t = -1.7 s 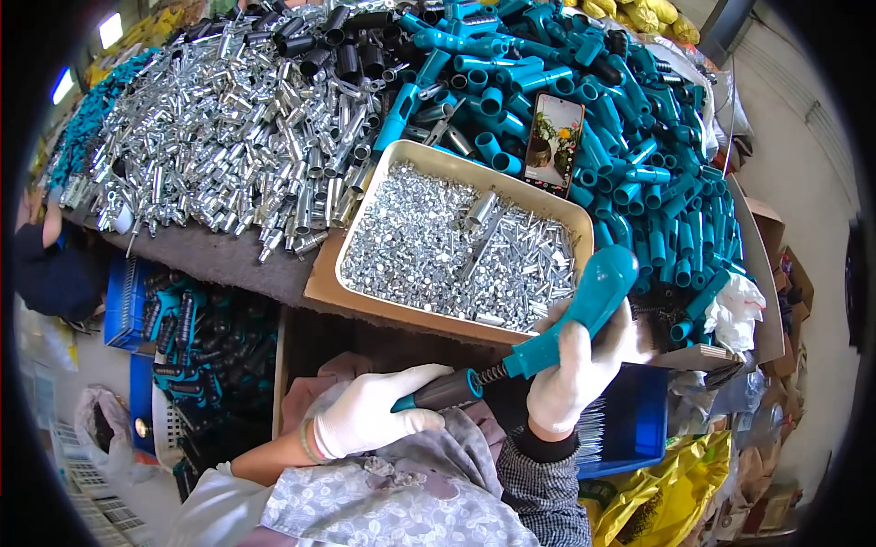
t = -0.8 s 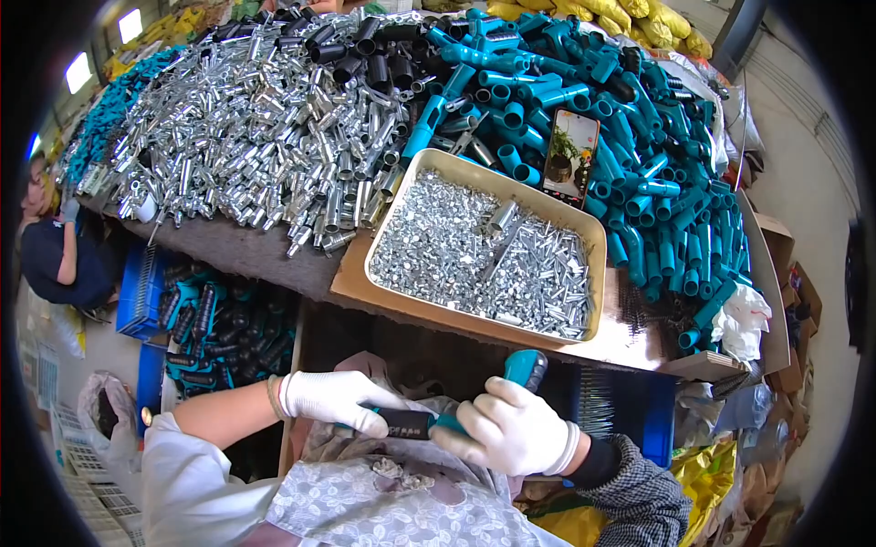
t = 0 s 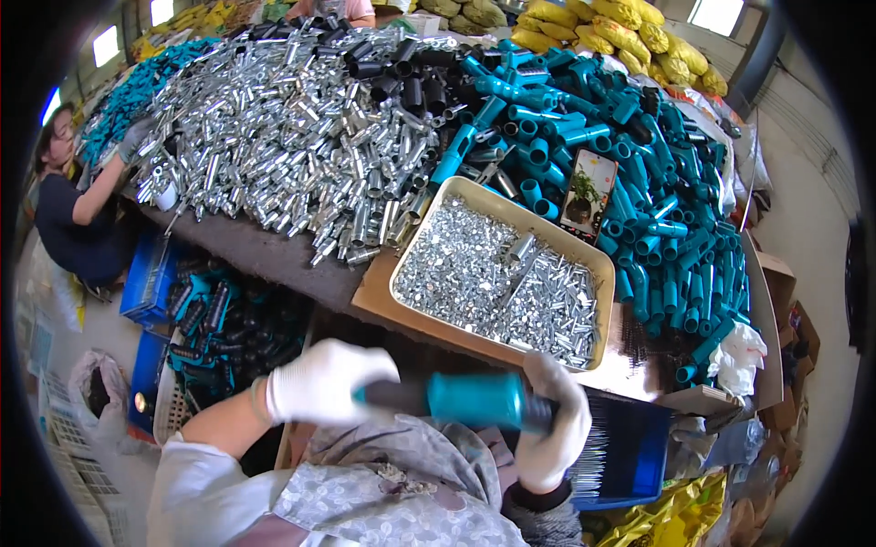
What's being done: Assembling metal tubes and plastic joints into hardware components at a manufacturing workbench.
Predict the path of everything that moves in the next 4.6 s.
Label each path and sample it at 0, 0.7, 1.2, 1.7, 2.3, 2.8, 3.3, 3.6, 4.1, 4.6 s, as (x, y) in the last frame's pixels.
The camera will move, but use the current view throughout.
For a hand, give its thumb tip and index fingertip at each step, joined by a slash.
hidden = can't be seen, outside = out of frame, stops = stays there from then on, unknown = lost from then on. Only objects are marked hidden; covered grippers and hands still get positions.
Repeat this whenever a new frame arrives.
teal and black pistol-grip handle: (486, 401) (418, 377) (402, 383) (436, 470) (450, 466) (516, 440) (514, 436) (519, 440) (524, 440) (532, 440)
teal and black barrel assembly with spring: (387, 395) (356, 385) (348, 389) (368, 409) (412, 403) (421, 414) (438, 426) (445, 430) stops
short silver metal nozzle: hidden hidden hidden (361, 261) (314, 262) (380, 383) (391, 407) (393, 402) (380, 396) (382, 394)
left hand: (393, 417)/(395, 386) (367, 407)/(364, 393) (368, 415)/(365, 394) (359, 278)/(357, 262) (318, 270)/(320, 256) (374, 373)/(379, 370) (389, 414)/(400, 400) (394, 403)/(397, 392) (378, 409)/(386, 378) (384, 413)/(397, 404)
right hand: (560, 398)/(540, 370) (468, 440)/(445, 414) (446, 438)/(433, 421) (382, 435)/(381, 415) (407, 416)/(406, 377) (408, 429)/(414, 391) (424, 439)/(423, 410) (422, 436)/(424, 408) (418, 439)/(420, 407) (423, 434)/(427, 404)

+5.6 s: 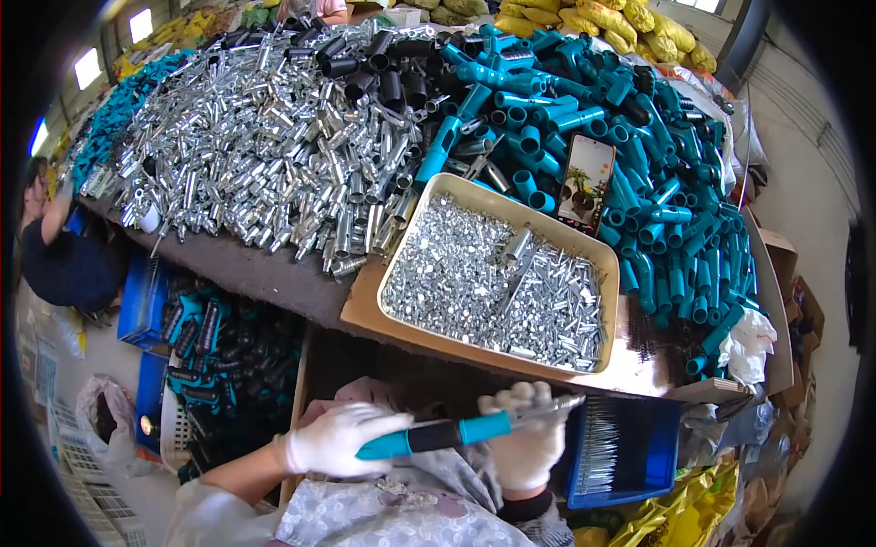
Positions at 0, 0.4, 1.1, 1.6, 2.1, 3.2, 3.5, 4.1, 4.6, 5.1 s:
teal and black pistol-grip handle: (383, 446) (419, 421) (436, 409) hidden hidden (142, 415) (206, 414) hidden hidden hidden
left hand: (388, 467)/(407, 418) (411, 440)/(422, 407) (438, 423)/(428, 397) (430, 407)/(426, 394) (435, 409)/(432, 396) (151, 426)/(136, 419) (207, 425)/(196, 411) (339, 277)/(334, 254) (358, 245)/(347, 217) (343, 262)/(341, 242)
right hand: (570, 406)/(544, 398) (438, 362)/(437, 356) (439, 374)/(439, 371) (422, 370)/(425, 366) (430, 377)/(436, 361) (411, 396)/(392, 400) (424, 409)/(402, 408) (534, 291)/(527, 281) (515, 172)/(511, 173) (475, 131)/(478, 132)

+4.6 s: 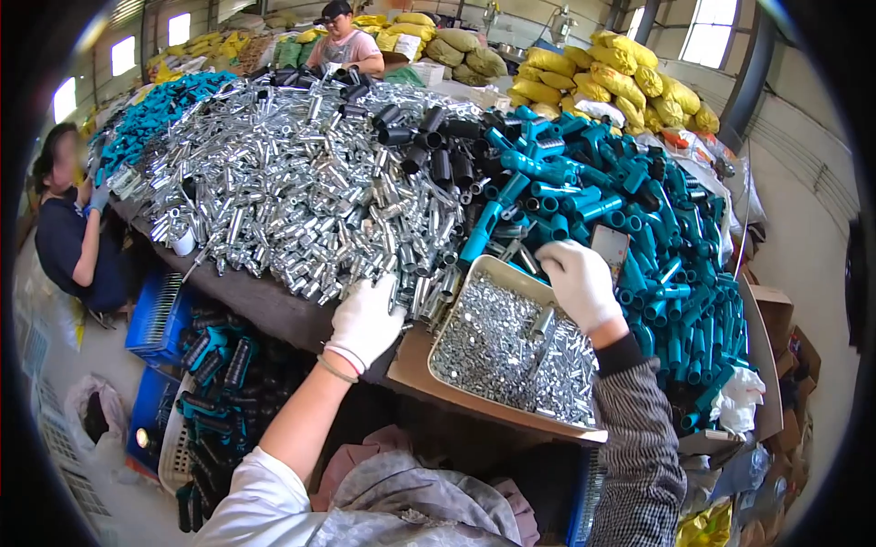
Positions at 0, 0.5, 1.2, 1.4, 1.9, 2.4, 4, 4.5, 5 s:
silver metal outer tube: hidden (390, 300) (400, 326) (410, 322) (418, 302) (384, 309) (426, 427) (410, 420) (396, 397)
slotted metal inner sleeve: hidden hidden (432, 297) (448, 290) hidden hidden (444, 427) (422, 420) (444, 423)
left hand: (399, 309)/(390, 282) (386, 324)/(383, 304) (391, 337)/(403, 318) (405, 340)/(405, 312) (410, 332)/(407, 300) (385, 326)/(384, 300) (444, 430)/(442, 403) (435, 444)/(429, 412) (392, 398)/(386, 360)
right hand: (546, 258)/(542, 258) (508, 213)/(510, 213) (443, 272)/(444, 276) (462, 268)/(470, 264) (531, 230)/(527, 227) (519, 228)/(522, 223) (443, 420)/(465, 398) (501, 307)/(510, 300) (530, 418)/(538, 401)

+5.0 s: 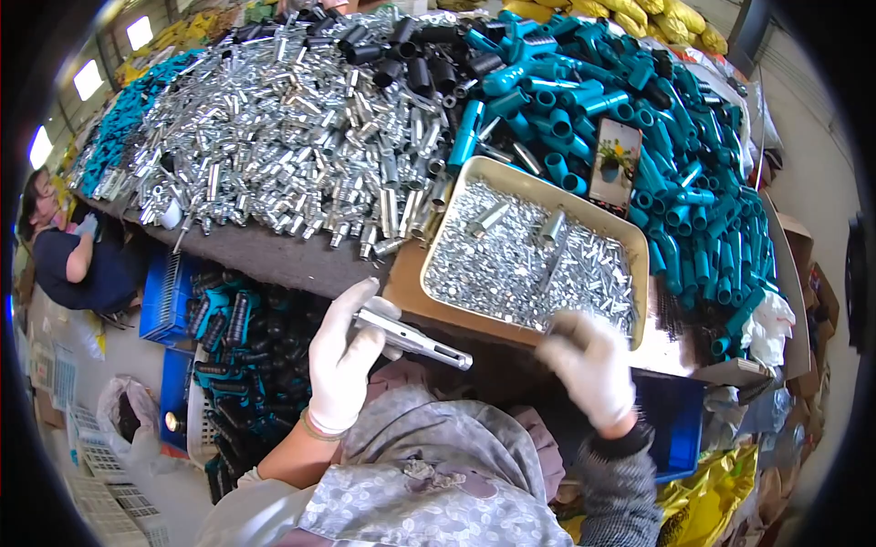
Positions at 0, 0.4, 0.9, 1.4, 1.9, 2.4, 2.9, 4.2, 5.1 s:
silver metal outer tube: (387, 328) (469, 380) (482, 429) (492, 415) (480, 417) (470, 401) (423, 389) (445, 420) (453, 419)
slotted metal inner sleeve: (445, 354) (513, 402) (512, 431) (515, 413) (514, 412) (510, 378) (463, 366) (503, 417) (501, 415)
thin metal pin rod: hidden hidden hidden hidden hidden (527, 412) (483, 409) (539, 410) hidden
left hand: (382, 329)/(374, 286) (463, 387)/(465, 349) (488, 444)/(498, 420) (494, 429)/(495, 401) (494, 431)/(494, 404) (491, 414)/(484, 377) (445, 399)/(439, 368) (466, 436)/(473, 409) (469, 430)/(481, 403)
right hand: (548, 342)/(555, 322) (525, 418)/(518, 397) (559, 418)/(556, 403) (615, 366)/(618, 362) (630, 371)/(632, 371) (532, 417)/(525, 398) (486, 416)/(480, 406) (558, 405)/(524, 387) (537, 407)/(511, 386)

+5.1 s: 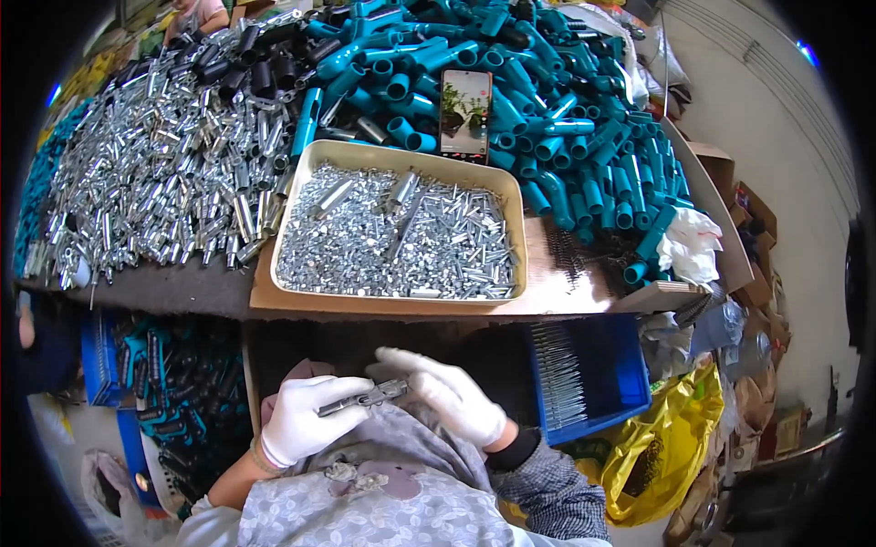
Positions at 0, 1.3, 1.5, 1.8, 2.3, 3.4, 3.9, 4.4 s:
silver metal outer tube: (342, 405) (344, 396) (331, 392) (335, 402) (337, 423) hidden hidden hidden
slotted metal inner sleeve: (387, 391) (393, 376) (377, 370) (382, 389) hidden hidden (365, 370) (353, 383)
teal slotted plastic sleeve: hidden (562, 250) (576, 270) (446, 375) (385, 413) (367, 417) (356, 376) (335, 391)
left hand: (363, 413)/(365, 384) (367, 405)/(365, 372) (355, 401)/(351, 368) (356, 416)/(357, 385) (367, 443)/(365, 393) (388, 434)/(389, 390) (363, 402)/(356, 353) (354, 403)/(348, 365)
right hand: (420, 375)/(391, 359) (550, 256)/(558, 250) (560, 286)/(554, 255) (455, 393)/(450, 363) (400, 416)/(393, 391) (378, 409)/(365, 375) (382, 227)/(395, 224) (365, 380)/(359, 372)

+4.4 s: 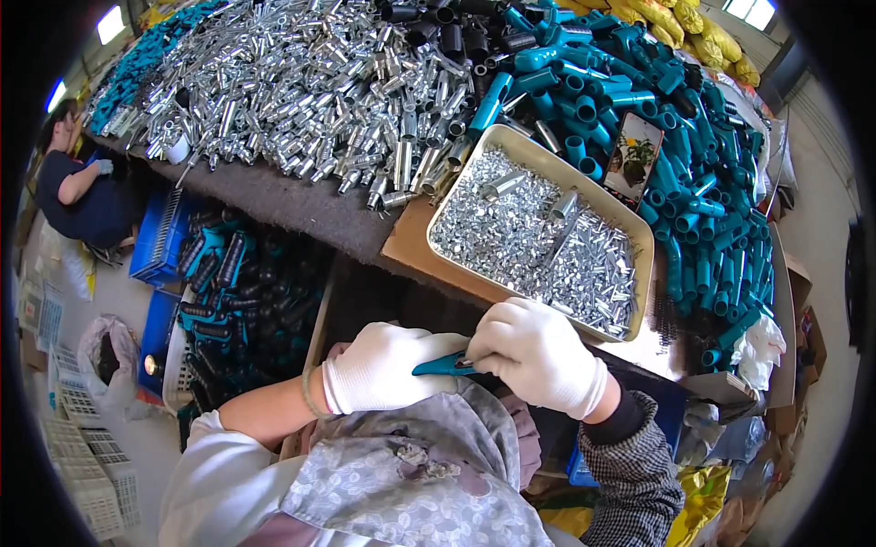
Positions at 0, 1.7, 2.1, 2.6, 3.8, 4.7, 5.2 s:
slotted metal inner sleeve: (463, 364) hidden (482, 376) (480, 364) hidden (485, 352) (486, 349)
teal slotted plastic sleeve: (445, 365) (486, 371) (473, 375) (473, 363) (465, 366) (475, 350) (478, 348)
left hand: (455, 383)/(465, 345) (461, 397)/(497, 357) (458, 397)/(467, 356) (459, 384)/(470, 345) (456, 378)/(488, 323) (460, 378)/(462, 338) (467, 375)/(470, 338)
right hand: (481, 365)/(481, 357) (486, 385)/(496, 362) (627, 200)/(630, 173) (565, 271)/(572, 265) (478, 383)/(480, 352) (622, 177)/(634, 170) (576, 265)/(579, 265)

